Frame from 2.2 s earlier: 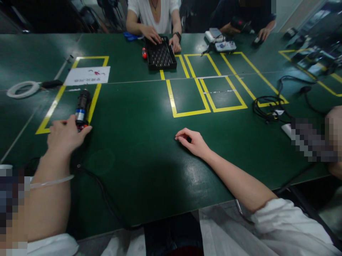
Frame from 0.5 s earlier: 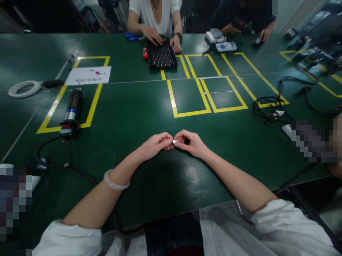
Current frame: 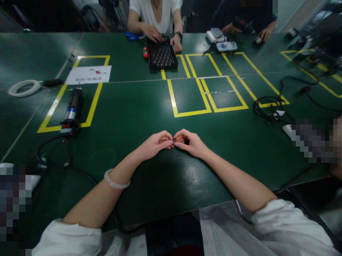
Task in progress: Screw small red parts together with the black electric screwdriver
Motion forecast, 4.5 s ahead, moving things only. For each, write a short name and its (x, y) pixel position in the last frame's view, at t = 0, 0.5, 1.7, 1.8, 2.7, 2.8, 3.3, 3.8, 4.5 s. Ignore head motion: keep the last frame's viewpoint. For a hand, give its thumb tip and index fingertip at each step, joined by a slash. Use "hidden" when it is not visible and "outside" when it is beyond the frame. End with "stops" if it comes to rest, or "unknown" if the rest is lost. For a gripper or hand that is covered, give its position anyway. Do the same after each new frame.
black electric screwdriver: (73, 111) (73, 111) (73, 111) (73, 111) (73, 111) (73, 111) (72, 111) (103, 115) (170, 124)
left hand: (175, 143)/(173, 142) (174, 145)/(172, 138) (174, 143)/(174, 138) (174, 143)/(174, 138) (159, 129)/(160, 125) (128, 119)/(122, 109) (84, 127)/(68, 124) unknown

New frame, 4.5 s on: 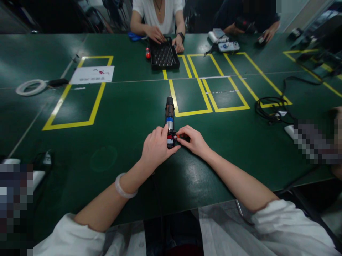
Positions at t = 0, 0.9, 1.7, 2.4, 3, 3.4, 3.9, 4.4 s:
black electric screwdriver: (170, 122) (166, 121) (78, 110) (71, 111) stops
small red part with metal clip: (176, 137) (169, 138) (81, 126) (129, 133) (177, 140) (174, 138) (172, 137) (170, 135)
left hand: (178, 146)/(168, 127) (172, 139)/(166, 120) (89, 124)/(73, 119) unknown
right hand: (178, 139)/(177, 137) (181, 135)/(176, 134) (180, 135)/(177, 137) (179, 136)/(177, 138) (176, 144)/(175, 139) (175, 142)/(177, 138) (172, 140)/(174, 136) (169, 138)/(172, 134)

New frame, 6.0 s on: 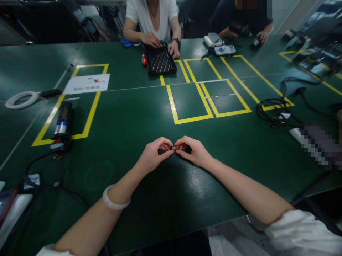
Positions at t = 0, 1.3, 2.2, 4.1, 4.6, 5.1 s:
black electric screwdriver: (63, 125) (73, 125) (170, 129) (97, 123) (67, 121) (68, 122)
small red part with metal clip: (174, 148) (175, 147) (179, 144) (98, 138) (71, 136) (67, 131)
left hand: (174, 151)/(173, 147) (91, 139)/(74, 136) (176, 152)/(169, 131) (105, 136)/(90, 128) (82, 139)/(63, 131) (80, 132)/(67, 132)

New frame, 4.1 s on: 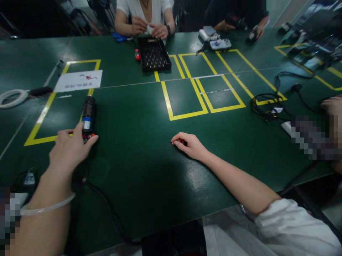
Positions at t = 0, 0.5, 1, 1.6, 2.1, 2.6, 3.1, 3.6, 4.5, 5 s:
black electric screwdriver: (88, 120) (57, 119) stops
small red part with metal clip: (92, 136) (64, 134) (59, 130) (172, 147) (171, 144) (169, 144) (171, 143) stops
left hand: (99, 134)/(83, 126) (75, 137)/(55, 129) (73, 131)/(59, 131) (171, 147)/(174, 134) (170, 143)/(169, 148) (172, 147)/(169, 144) (171, 146)/(169, 143) (171, 148)/(169, 141) (149, 133)/(151, 130) (72, 136)/(54, 132)
right hand: (175, 143)/(172, 143) (174, 144)/(171, 145) (174, 144)/(171, 145) (171, 152)/(168, 147) (171, 148)/(170, 144) (171, 145)/(171, 145) (171, 147)/(170, 143) (174, 145)/(172, 143) stops

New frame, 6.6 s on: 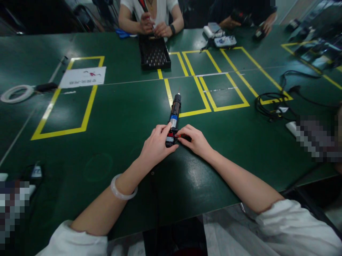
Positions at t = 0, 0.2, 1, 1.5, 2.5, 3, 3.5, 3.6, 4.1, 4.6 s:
black electric screwdriver: (174, 120) (174, 121) (172, 119) (114, 116) (80, 113) stops
small red part with metal clip: (177, 136) (176, 136) (171, 137) (116, 133) (80, 120) (173, 140) stops
left hand: (176, 146)/(173, 124) (176, 145)/(173, 124) (173, 139)/(168, 121) (122, 133)/(110, 120) (94, 124)/(87, 119) (174, 138)/(176, 129) (172, 135)/(173, 139) (173, 136)/(173, 140) (175, 142)/(173, 140) (175, 143)/(172, 139)
right hand: (179, 139)/(177, 138) (179, 138)/(175, 138) (181, 138)/(177, 133) (180, 139)/(175, 134) (179, 141)/(173, 135) (175, 145)/(172, 138) (176, 142)/(175, 138) (176, 142)/(175, 138) (175, 140)/(175, 138) (175, 143)/(175, 138)

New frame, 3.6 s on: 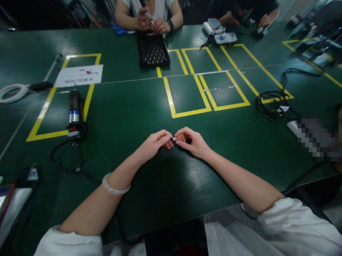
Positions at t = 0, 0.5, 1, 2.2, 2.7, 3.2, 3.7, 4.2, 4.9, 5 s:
black electric screwdriver: (75, 114) (75, 114) (75, 114) (75, 114) (73, 115) (114, 114) (168, 125) (170, 125) (165, 123) (156, 123)
small red part with metal clip: (174, 139) (175, 140) (174, 140) (174, 139) (174, 139) (174, 139) (175, 138) (174, 140) (162, 140) (154, 139)
left hand: (173, 136)/(173, 141) (175, 142)/(173, 140) (175, 143)/(173, 140) (99, 126)/(78, 114) (89, 136)/(76, 129) (134, 134)/(123, 121) (171, 148)/(166, 127) (172, 149)/(168, 127) (165, 141)/(159, 122) (158, 140)/(150, 121)

